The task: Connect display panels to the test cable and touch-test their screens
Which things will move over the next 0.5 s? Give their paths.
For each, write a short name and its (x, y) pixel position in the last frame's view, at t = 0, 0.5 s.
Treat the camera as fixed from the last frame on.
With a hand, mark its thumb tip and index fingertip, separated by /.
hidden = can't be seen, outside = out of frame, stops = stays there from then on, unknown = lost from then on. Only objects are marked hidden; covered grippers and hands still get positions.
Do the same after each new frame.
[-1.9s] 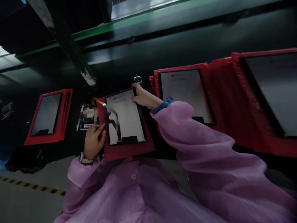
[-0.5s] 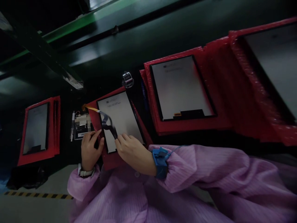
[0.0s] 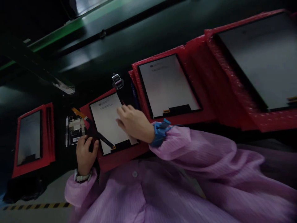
black test cable with orange end: (94, 132) (101, 129)
left hand: (96, 141)/(94, 138) (95, 144)/(89, 129)
right hand: (117, 122)/(119, 118) (122, 112)/(121, 102)

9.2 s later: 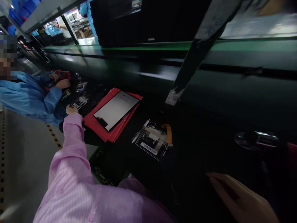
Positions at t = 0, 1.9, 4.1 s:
taped test circuit board: (80, 102) (90, 109) hidden
left hand: (75, 102)/(73, 102) (156, 171)/(165, 173) (188, 191)/(178, 165)
right hand: (212, 180)/(207, 178) outside outside

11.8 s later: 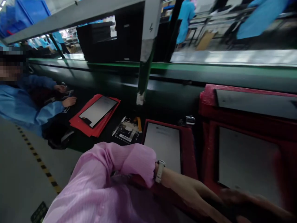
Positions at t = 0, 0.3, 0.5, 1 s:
left hand: outside outside outside (242, 200)/(220, 200)

